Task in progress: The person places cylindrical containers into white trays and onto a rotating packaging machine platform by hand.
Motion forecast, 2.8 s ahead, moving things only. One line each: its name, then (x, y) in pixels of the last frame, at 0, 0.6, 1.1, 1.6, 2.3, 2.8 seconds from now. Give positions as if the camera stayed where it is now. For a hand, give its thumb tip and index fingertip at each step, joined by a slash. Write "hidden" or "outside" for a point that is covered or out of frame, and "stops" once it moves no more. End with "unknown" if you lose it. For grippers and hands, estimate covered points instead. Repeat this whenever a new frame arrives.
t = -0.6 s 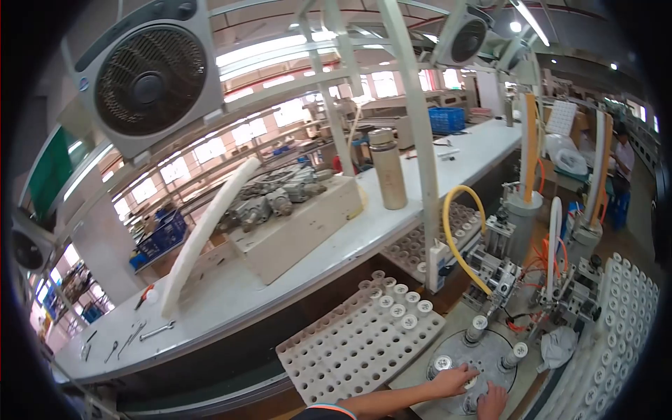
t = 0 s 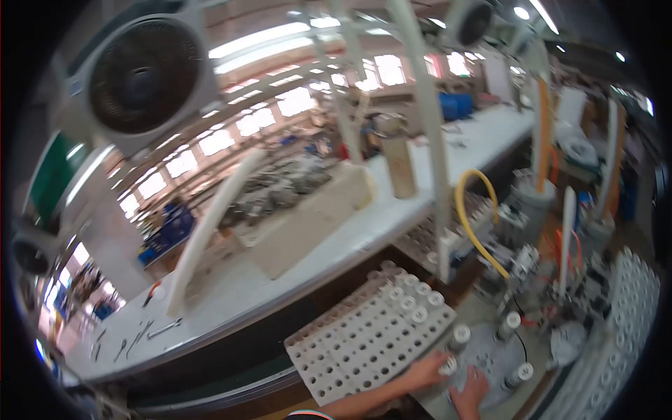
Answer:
white cylindrical container: (448, 365) (451, 359) (451, 359) (453, 363) (432, 360) (359, 288)
white cylindrical container: (523, 373) (523, 373) (523, 373) (523, 373) (499, 390) (457, 384)
left hand: (443, 376)/(451, 353) (445, 317)/(447, 299) (433, 336)/(449, 313) (453, 371)/(466, 359) (426, 370)/(440, 349) (362, 295)/(358, 279)
right hand: (454, 389)/(471, 371) (468, 413)/(477, 404) outside unknown

